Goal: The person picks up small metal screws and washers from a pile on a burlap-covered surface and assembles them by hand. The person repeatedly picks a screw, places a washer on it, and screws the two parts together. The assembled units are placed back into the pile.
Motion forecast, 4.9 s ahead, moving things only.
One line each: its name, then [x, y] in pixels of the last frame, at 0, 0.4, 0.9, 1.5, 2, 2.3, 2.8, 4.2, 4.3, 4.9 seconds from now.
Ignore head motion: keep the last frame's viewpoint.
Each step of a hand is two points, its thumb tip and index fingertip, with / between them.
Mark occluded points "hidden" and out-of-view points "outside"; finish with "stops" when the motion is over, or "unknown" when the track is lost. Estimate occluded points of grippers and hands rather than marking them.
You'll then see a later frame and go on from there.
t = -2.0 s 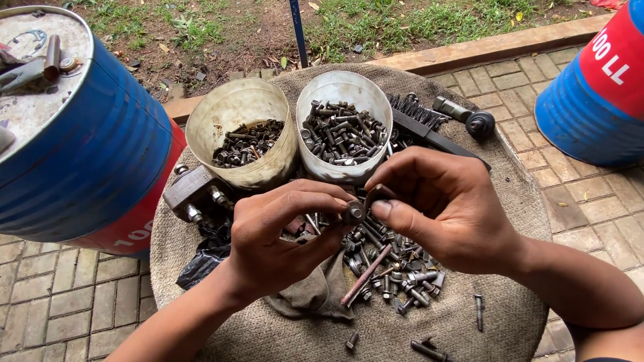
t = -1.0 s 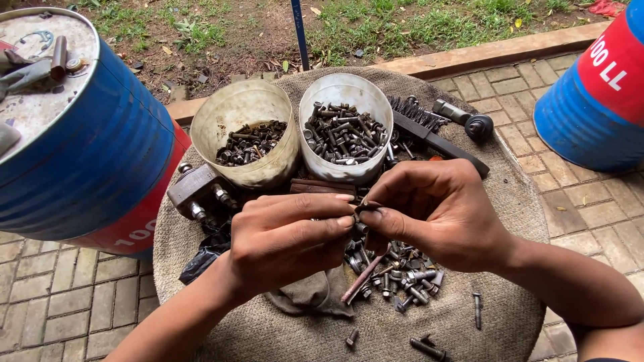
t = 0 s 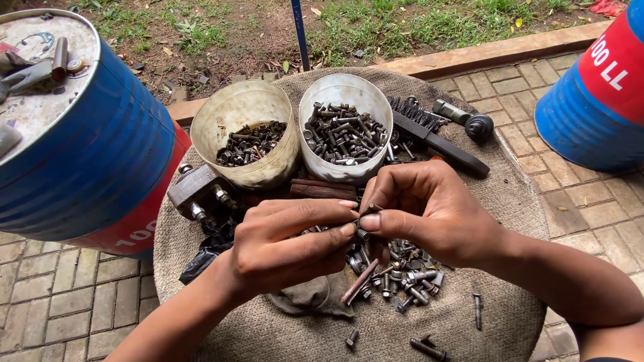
short screw with wide washer: [359, 227] [359, 229] [358, 232] [356, 223] [352, 225] [352, 225] [347, 222] [358, 202] [358, 202] [353, 210]
small dark sandpaper piece: [372, 210] [382, 221] [374, 218] [369, 208] [369, 212] [367, 212] [365, 208] [366, 192] [367, 192] [361, 196]
left hand: [351, 252]/[352, 230] [351, 246]/[349, 228] [345, 265]/[350, 237] [353, 234]/[350, 230] [352, 235]/[338, 219] [354, 230]/[337, 221] [347, 227]/[331, 222] [355, 222]/[353, 203] [354, 222]/[352, 202] [362, 224]/[348, 206]
right hand: [364, 223]/[379, 226] [371, 237]/[394, 226] [366, 235]/[384, 232] [367, 218]/[348, 200] [359, 225]/[357, 210] [360, 220]/[360, 210] [365, 217]/[369, 209] [362, 208]/[366, 189] stops

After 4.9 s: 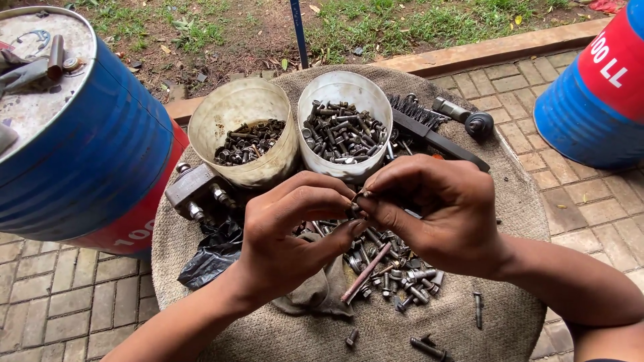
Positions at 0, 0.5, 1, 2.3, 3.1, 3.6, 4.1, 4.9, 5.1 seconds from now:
short screw with wide washer: [354, 209] [337, 198] [350, 207] [346, 238] [350, 251] [352, 251] [352, 249] [366, 248] [369, 248]
flat metal blade: [411, 213] [411, 213] hidden [378, 244] [382, 249] [382, 252] [384, 252] [452, 257] [455, 254]
small dark sandpaper piece: [362, 195] [405, 176] hidden [413, 176] stops
left hand: [363, 224]/[349, 206] [348, 211]/[339, 195] [352, 223]/[347, 209] [355, 251]/[347, 228] [356, 265]/[351, 240] [361, 266]/[352, 239] [352, 259]/[349, 233] [360, 252]/[369, 234] [359, 250]/[373, 236]
right hand: [362, 209]/[369, 190] [379, 190]/[389, 184] [400, 208]/[401, 211] [391, 255]/[379, 224] [396, 263]/[385, 229] [390, 265]/[390, 231] [397, 267]/[391, 232] [379, 256]/[373, 224] [389, 257]/[376, 229]

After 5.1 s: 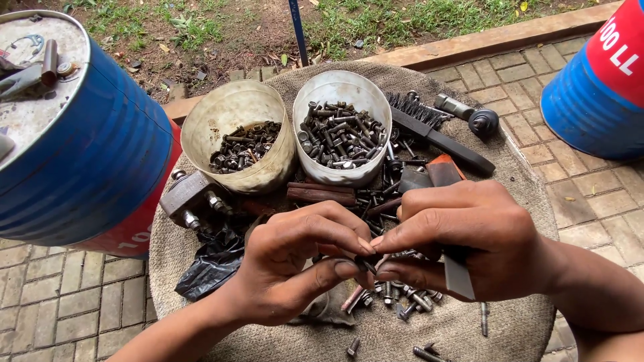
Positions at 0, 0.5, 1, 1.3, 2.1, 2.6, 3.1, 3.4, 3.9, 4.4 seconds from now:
short screw with wide washer: [365, 264] [369, 265] [361, 259] [347, 227] [342, 227] [345, 226] [346, 235] [344, 242] [339, 243] [327, 242]
flat metal blade: [457, 274] [458, 291] [404, 270] [373, 245] [366, 233] [368, 232] [366, 242] [360, 247] [366, 248] [378, 262]
left hand: [355, 267]/[369, 252] [362, 274]/[362, 251] [352, 260]/[351, 246] [338, 235]/[335, 219] [340, 233]/[329, 225] [343, 235]/[332, 224] [343, 240]/[335, 238] [327, 242]/[333, 245] [332, 245]/[325, 243] [325, 246]/[309, 241]
right hand: [386, 274]/[373, 244] [376, 281]/[381, 257] [399, 299]/[391, 251] [378, 267]/[373, 223] [368, 246]/[374, 217] [372, 246]/[378, 218] [375, 256]/[374, 227] [380, 254]/[368, 233] [371, 260]/[376, 233] [364, 290]/[361, 246]

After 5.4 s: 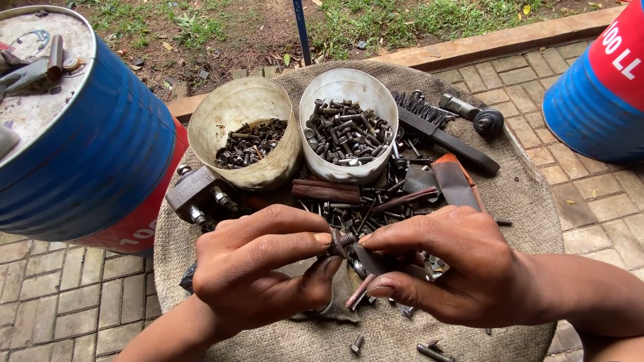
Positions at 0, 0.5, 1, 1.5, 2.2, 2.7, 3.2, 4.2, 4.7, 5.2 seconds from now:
short screw with wide washer: [341, 240] [348, 250] [345, 251] [343, 253] [349, 261] [349, 258] [357, 269] [359, 317] [340, 275] [336, 264]
flat metal blade: [377, 261] [380, 269] [381, 272] [382, 273] [380, 275] [381, 274] [383, 284] [389, 288] [387, 266] [395, 234]
left hand: [342, 249]/[324, 243] [350, 291]/[338, 265] [346, 291]/[336, 259] [345, 290]/[327, 279] [353, 298]/[337, 283] [345, 297]/[334, 264] [338, 303]/[346, 263] [344, 323]/[345, 310] [338, 278]/[331, 261] [324, 272]/[330, 251]
right hand: [376, 294]/[370, 243] [372, 302]/[371, 255] [372, 302]/[371, 254] [371, 302]/[373, 258] [375, 305]/[377, 258] [395, 288]/[375, 252] [387, 286]/[386, 257] [394, 294]/[384, 272] [399, 275]/[381, 243] [409, 235]/[395, 219]

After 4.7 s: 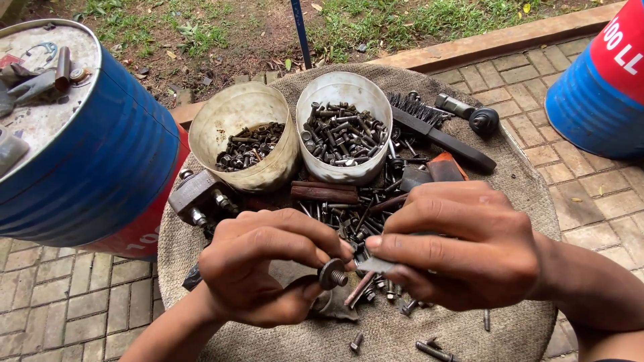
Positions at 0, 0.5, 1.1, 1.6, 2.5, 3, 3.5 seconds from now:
short screw with wide washer: [333, 274] [328, 262] [318, 261] [356, 282] [368, 300] stops
flat metal blade: [378, 263] [387, 233] [378, 230] [387, 275] [394, 295] [396, 301] [396, 301]
left hand: [331, 276]/[324, 259] [316, 270]/[322, 250] [303, 270]/[310, 246] [347, 285]/[344, 268] [359, 303]/[361, 289] [363, 307]/[365, 288] [363, 307]/[363, 291]
right hand: [390, 272]/[372, 242] [399, 234]/[387, 219] [378, 236]/[385, 210] [397, 282]/[379, 254] [380, 313]/[409, 276] [379, 323]/[424, 283] [378, 320]/[422, 280]

